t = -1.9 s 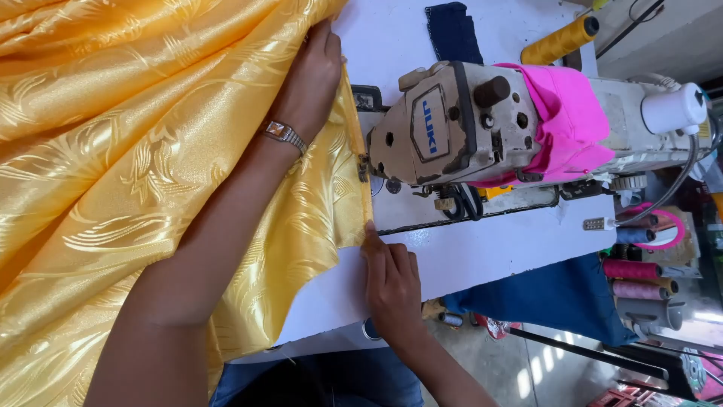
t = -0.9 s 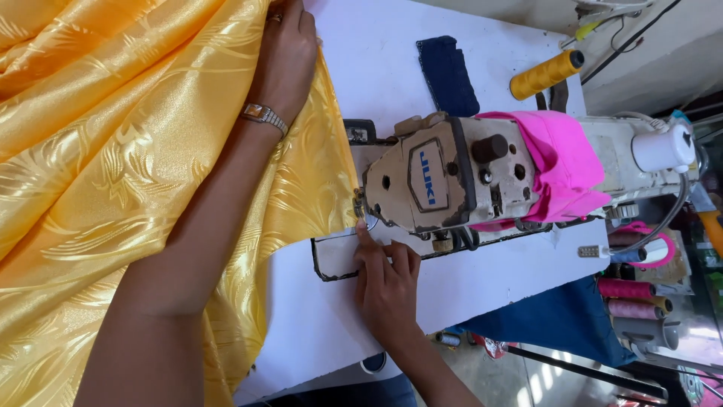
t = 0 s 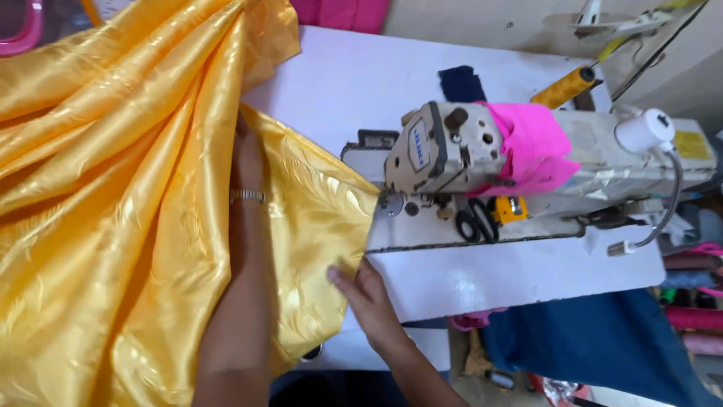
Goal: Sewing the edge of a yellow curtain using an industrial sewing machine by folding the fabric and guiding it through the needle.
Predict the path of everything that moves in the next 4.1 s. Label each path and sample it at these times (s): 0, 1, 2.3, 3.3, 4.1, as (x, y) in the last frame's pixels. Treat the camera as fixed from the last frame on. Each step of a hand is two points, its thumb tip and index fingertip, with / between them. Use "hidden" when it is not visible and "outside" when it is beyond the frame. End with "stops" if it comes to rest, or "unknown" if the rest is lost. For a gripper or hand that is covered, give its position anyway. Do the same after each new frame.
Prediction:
yellow satin curtain: (158, 203) (176, 224) (180, 242) (196, 227) (196, 228)
left hand: (263, 151)/(250, 131) (386, 231)/(398, 219) (377, 211)/(381, 201) (374, 207)/(380, 197) (383, 229)/(387, 212)
right hand: (330, 270)/(326, 248) (406, 221)/(407, 212) (395, 219)/(390, 203) (394, 231)/(390, 216) (389, 248)/(392, 229)

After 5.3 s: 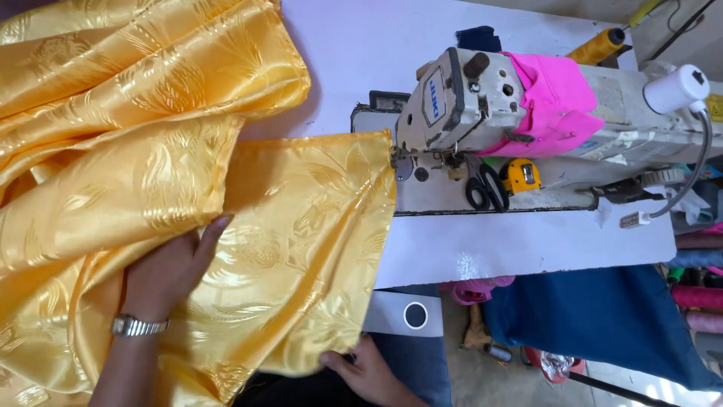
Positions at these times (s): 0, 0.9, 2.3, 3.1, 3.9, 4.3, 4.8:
yellow satin curtain: (175, 198) (189, 210) (216, 168) (225, 157) (229, 163) (229, 154) (225, 167)
left hand: (227, 219)/(222, 212) (347, 214)/(346, 187) (395, 201)/(397, 190) (395, 185)/(399, 180) (392, 199)/(398, 189) (394, 184)/(395, 175) (388, 190)/(394, 167)
right hand: (330, 358)/(324, 342) (406, 235)/(423, 225) (397, 223)/(403, 208) (407, 213)/(407, 198) (404, 218)/(405, 202) (407, 202)/(404, 184) (405, 210)/(402, 199)

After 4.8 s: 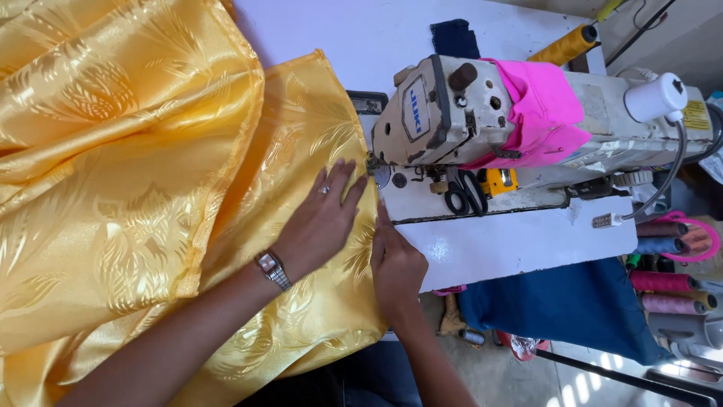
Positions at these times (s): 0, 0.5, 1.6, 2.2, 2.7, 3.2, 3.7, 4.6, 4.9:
yellow satin curtain: (169, 192) (175, 195) (162, 196) (169, 203) (163, 197) (131, 211) (197, 222) (161, 232) (166, 224)
left hand: (360, 208)/(367, 183) (357, 214)/(372, 190) (355, 196)/(362, 180) (362, 219)/(371, 196) (361, 198)/(358, 167) (221, 304)/(183, 284) (203, 236)/(171, 184) (361, 232)/(383, 208) (359, 233)/(375, 217)
right hand: (379, 230)/(376, 217) (376, 236)/(375, 210) (375, 230)/(376, 209) (374, 228)/(373, 209) (376, 210)/(374, 188) (291, 358)/(288, 339) (537, 344)/(522, 351) (385, 258)/(384, 247) (379, 251)/(376, 234)

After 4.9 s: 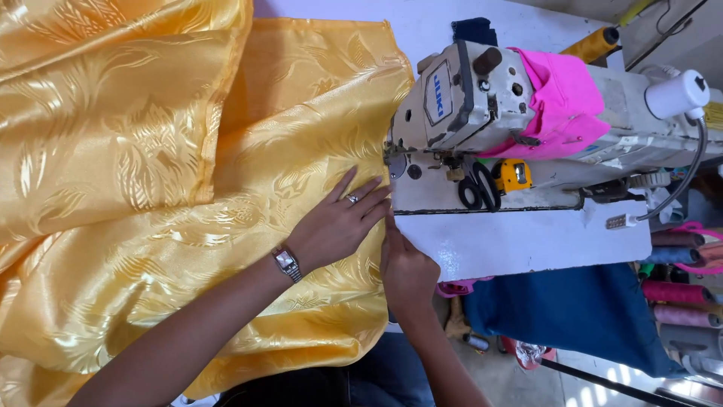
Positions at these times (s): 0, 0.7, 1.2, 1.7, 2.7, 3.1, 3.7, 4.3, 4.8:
yellow satin curtain: (192, 198) (200, 187) (208, 185) (201, 195) (210, 185) (204, 191) (215, 181) (204, 174) (220, 161)
left hand: (373, 218)/(389, 203) (375, 190)/(385, 179) (378, 177)/(384, 177) (382, 195)/(387, 177) (387, 187)/(387, 177) (382, 194)/(389, 179) (381, 189)/(388, 176) (283, 261)/(230, 224) (219, 155)/(183, 107)
right hand: (391, 238)/(389, 221) (393, 211)/(391, 193) (397, 209)/(399, 193) (396, 213)/(394, 194) (398, 208)/(402, 186) (396, 209)/(393, 194) (398, 208)/(394, 185) (402, 222)/(412, 196) (403, 244)/(402, 207)

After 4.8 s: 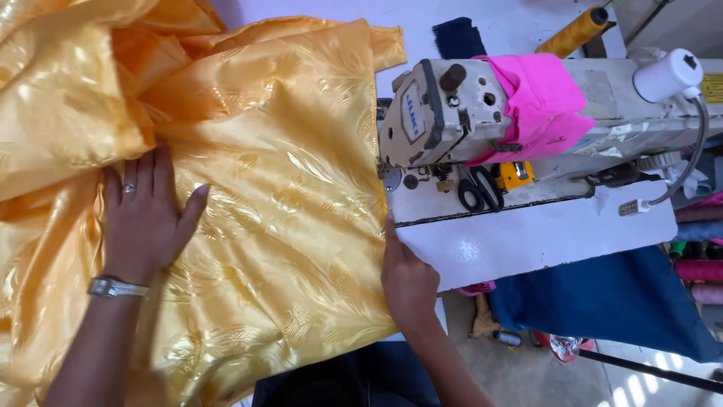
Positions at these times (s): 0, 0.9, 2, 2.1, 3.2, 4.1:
yellow satin curtain: (203, 198) (193, 195) (190, 196) (190, 196) (167, 219) (183, 235)
left hand: (201, 192)/(163, 152) (378, 219)/(383, 200) (381, 220)/(383, 190) (378, 219)/(381, 192) (230, 286)/(160, 266) (147, 270)/(120, 221)
right hand: (398, 253)/(390, 218) (386, 239)/(386, 215) (383, 232)/(384, 215) (385, 235)/(384, 214) (346, 299)/(341, 283) (415, 235)/(420, 219)

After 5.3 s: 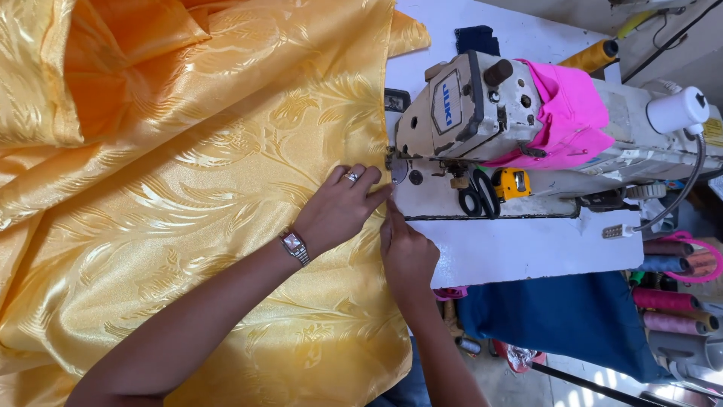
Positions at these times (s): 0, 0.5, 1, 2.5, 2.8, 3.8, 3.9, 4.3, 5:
yellow satin curtain: (198, 192) (201, 183) (201, 188) (211, 176) (189, 183) (205, 167) (198, 167) (211, 148) (264, 146)
left hand: (376, 196)/(387, 190) (377, 178)/(385, 177) (376, 187)/(385, 183) (375, 170)/(379, 178) (371, 148)/(372, 138) (381, 200)/(390, 178) (378, 199)/(389, 176) (221, 263)/(154, 225) (406, 239)/(423, 215)
right hand: (393, 222)/(391, 202) (392, 201)/(390, 185) (394, 216)/(392, 195) (393, 205)/(391, 185) (390, 207)/(393, 186) (391, 224)/(392, 193) (393, 223)/(393, 192) (402, 241)/(416, 216) (412, 262)/(414, 227)

